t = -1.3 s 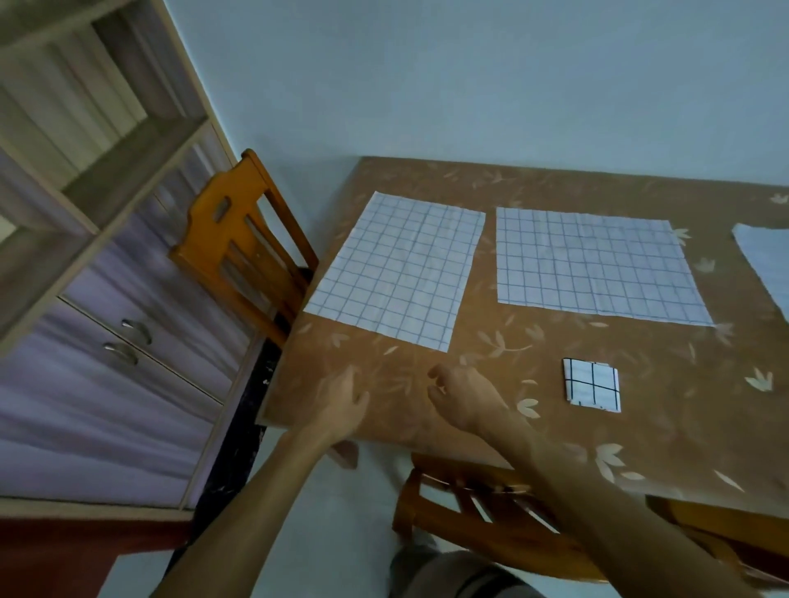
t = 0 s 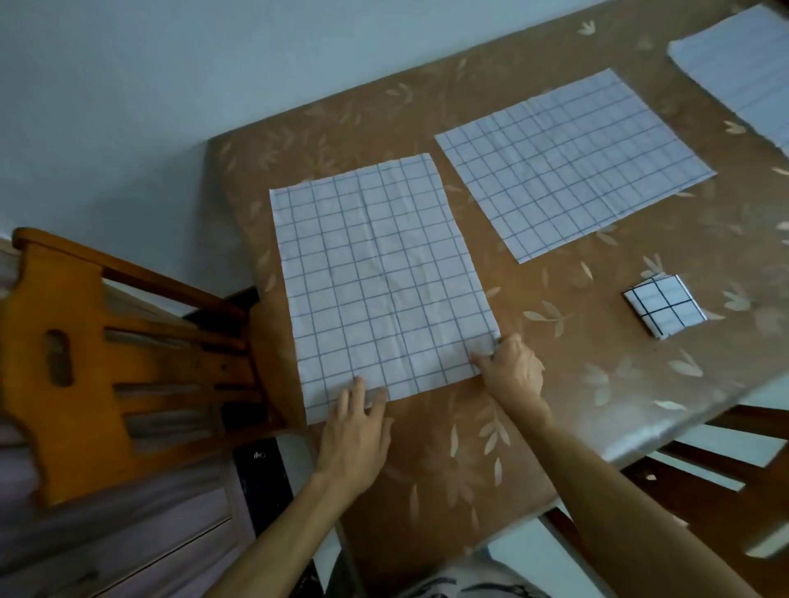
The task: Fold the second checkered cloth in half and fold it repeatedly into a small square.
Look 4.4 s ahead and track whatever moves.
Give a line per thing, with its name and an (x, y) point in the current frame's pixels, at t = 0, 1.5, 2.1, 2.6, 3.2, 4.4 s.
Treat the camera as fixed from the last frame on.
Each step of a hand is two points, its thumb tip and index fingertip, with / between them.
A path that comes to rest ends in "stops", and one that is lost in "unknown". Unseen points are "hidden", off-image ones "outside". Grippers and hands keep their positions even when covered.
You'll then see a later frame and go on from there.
white checkered cloth: (380, 281) (312, 319) (290, 341) (293, 347) (297, 344) (303, 331)
left hand: (390, 417)/(380, 386) (358, 352)/(356, 333) (285, 363)/(284, 364) (289, 375)/(279, 364) (293, 376)/(277, 359) (313, 338)/(305, 303)
right hand: (475, 352)/(503, 350) (382, 394)/(374, 357) (332, 454)/(313, 415) (352, 430)/(337, 412) (340, 444)/(325, 408) (390, 368)/(371, 334)

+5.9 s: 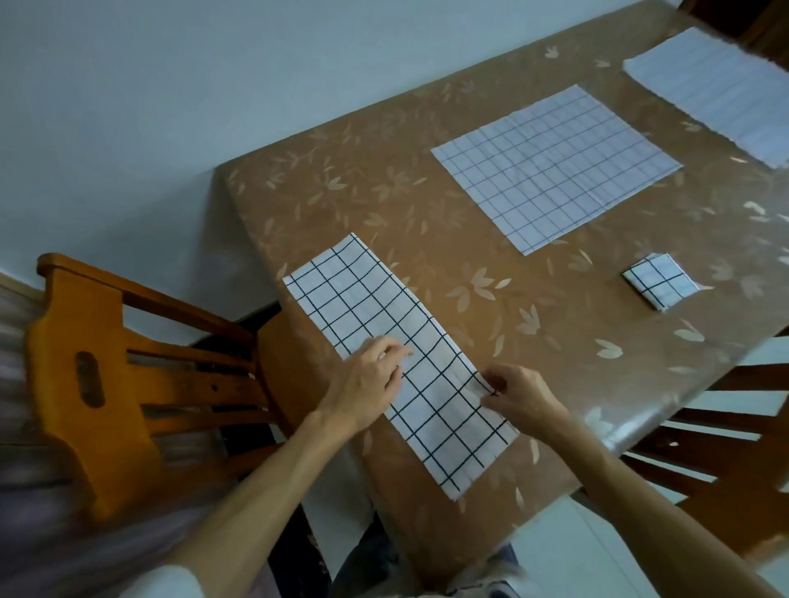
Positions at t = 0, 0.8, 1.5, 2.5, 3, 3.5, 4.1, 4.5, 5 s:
white checkered cloth: (399, 359) (443, 360) (431, 369) (429, 389) (434, 392) (431, 345) (438, 365) stops
left hand: (400, 367)/(412, 347) (389, 329)/(392, 319) (357, 338)/(367, 332) (351, 379)/(363, 372) (376, 376)/(367, 368) (382, 336)/(388, 325) (400, 368)/(397, 346) (414, 351)/(414, 332) (414, 350)/(413, 350)
right hand: (486, 401)/(487, 395) (562, 356)/(554, 352) (543, 401)/(537, 395) (529, 448)/(526, 437) (521, 413)/(523, 398) (530, 374)/(527, 364) (495, 399)/(504, 385) (476, 385)/(479, 339) (463, 391)/(466, 342)

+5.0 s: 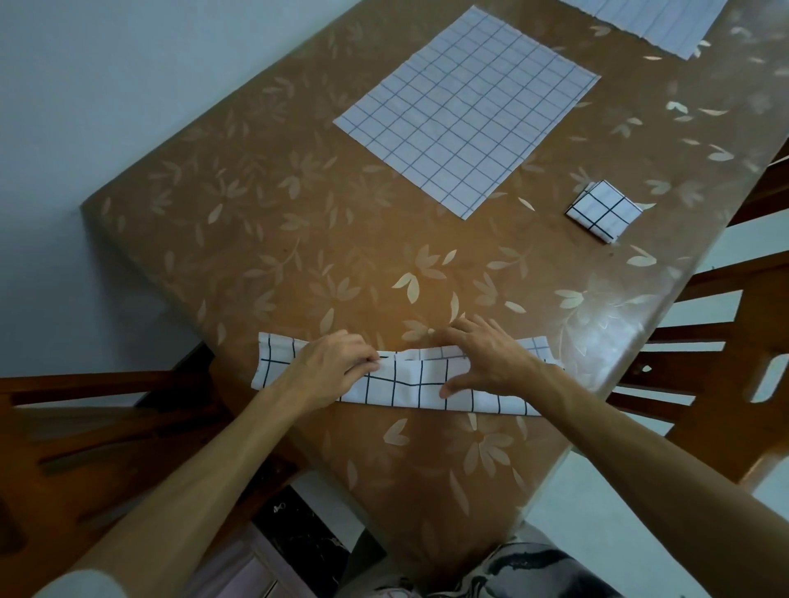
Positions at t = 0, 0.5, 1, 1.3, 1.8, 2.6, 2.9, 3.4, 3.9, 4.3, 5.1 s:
white checkered cloth: (407, 377) (405, 380) (419, 389) (418, 385) (414, 386) (411, 385) (411, 386) (412, 386) (416, 386) (414, 373) (355, 359)
left hand: (375, 363)/(374, 362) (355, 357)/(349, 361) (351, 362)/(339, 368) (343, 357)/(324, 366) (307, 351)/(276, 358) (421, 401)/(426, 359) (417, 399)/(415, 357) (302, 382)/(284, 342) (370, 386)/(371, 354) (421, 424)/(443, 402) (398, 475)/(398, 458)
right hand: (437, 391)/(428, 335) (455, 365)/(457, 356) (507, 386)/(526, 401) (515, 372)/(531, 374) (518, 378)/(535, 368) (461, 382)/(468, 351) (425, 396)/(435, 357) (512, 392)/(538, 354) (528, 383)/(532, 362) (528, 397)/(538, 397) (431, 428)/(410, 409)

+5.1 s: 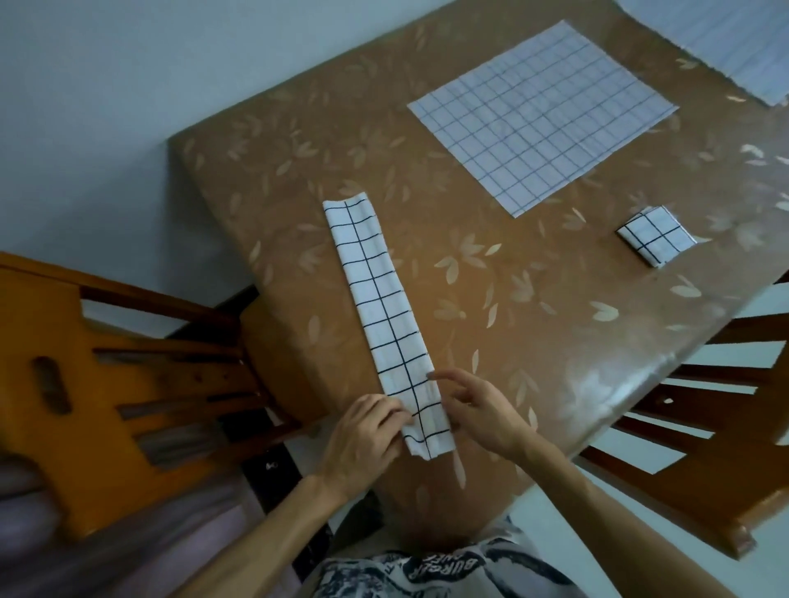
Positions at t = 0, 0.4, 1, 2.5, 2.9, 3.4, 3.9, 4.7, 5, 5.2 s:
white checkered cloth: (388, 319) (382, 311) (387, 305) (391, 300) (388, 293) (392, 298) (385, 291) (398, 284) (405, 283) (405, 284)
left hand: (406, 435)/(409, 420) (401, 426)/(404, 415) (399, 411)/(389, 397) (416, 422)/(417, 401) (410, 390)/(411, 388) (399, 381)/(395, 366) (393, 374)/(388, 352) (389, 345)/(391, 335) (391, 343)/(381, 311) (390, 346)/(384, 323)
right hand: (447, 399)/(430, 377) (436, 414)/(430, 410) (443, 385)/(450, 406) (447, 377)/(460, 381) (454, 395)/(442, 376) (437, 381)/(443, 379) (435, 354)/(449, 355) (429, 350)/(427, 346) (424, 338)/(430, 314) (421, 337)/(434, 309)

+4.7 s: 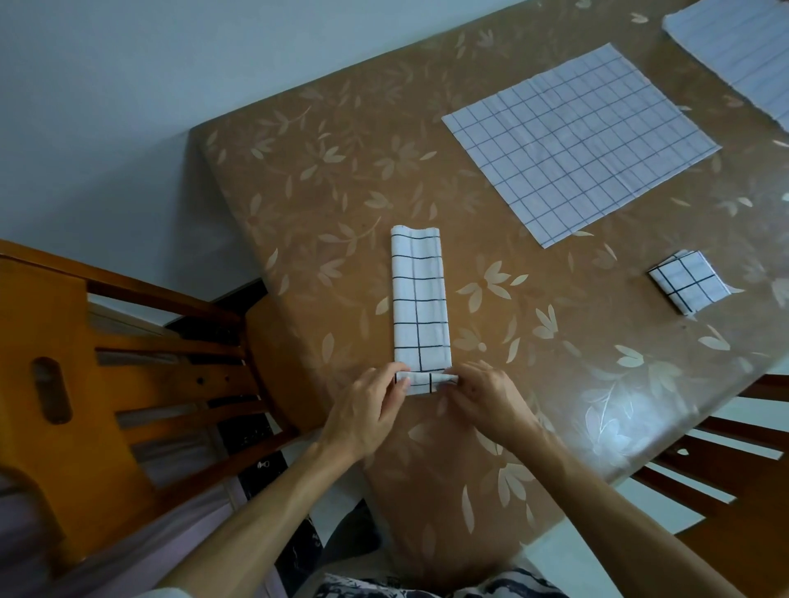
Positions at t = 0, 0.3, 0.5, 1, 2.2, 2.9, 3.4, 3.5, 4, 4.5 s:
white checkered cloth: (419, 312) (426, 309) (425, 309) (418, 306) (429, 313) (438, 310) (439, 304) (446, 305) (440, 310) (438, 311)
left hand: (407, 378)/(409, 365) (407, 373)/(399, 338) (404, 374)/(400, 349) (410, 383)/(405, 355) (423, 395)/(435, 355) (426, 394)/(433, 338) (442, 361)/(437, 340) (442, 355)/(435, 338) (419, 360)/(418, 319) (423, 370)/(416, 329)
right hand: (446, 384)/(444, 378) (441, 369)/(448, 343) (438, 367)/(453, 339) (447, 392)/(444, 353) (454, 398)/(447, 361) (460, 391)/(437, 357) (465, 385)/(458, 359) (462, 373)/(456, 362) (457, 345)/(461, 321) (442, 374)/(444, 334)

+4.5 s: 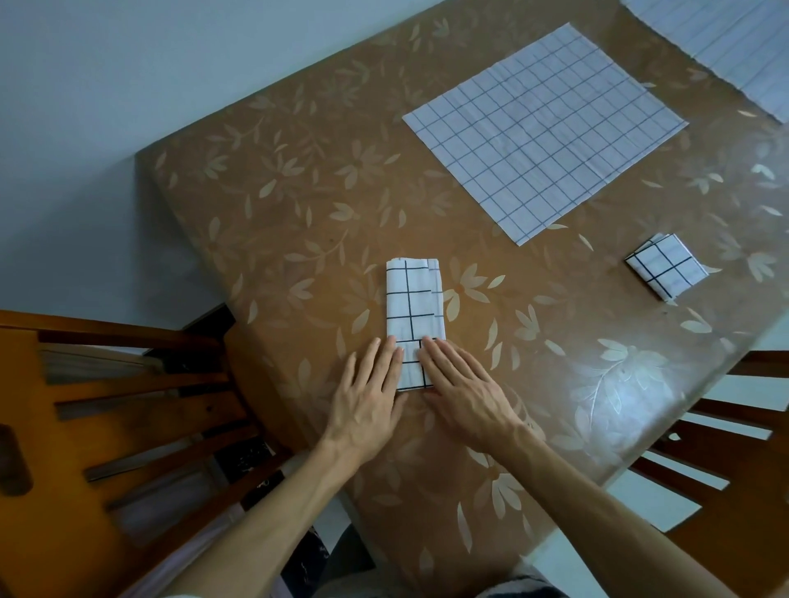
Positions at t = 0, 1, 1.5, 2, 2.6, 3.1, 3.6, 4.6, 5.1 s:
white checkered cloth: (415, 324) (425, 351) (424, 365) (426, 356) (428, 347) (431, 348) (432, 349) (527, 331) (526, 326)
left hand: (405, 388)/(395, 345) (401, 374)/(392, 341) (411, 413)/(414, 365) (418, 385)/(415, 364) (411, 354)/(401, 321) (401, 364)/(407, 327) (408, 365)/(425, 327) (510, 365)/(509, 321) (514, 344)/(513, 323)
right hand: (426, 390)/(424, 348) (450, 371)/(462, 369) (433, 412)/(434, 368) (435, 401)/(437, 361) (447, 343)/(461, 330) (422, 382)/(438, 341) (433, 395)/(437, 355) (521, 368)/(518, 328) (551, 337)/(540, 317)

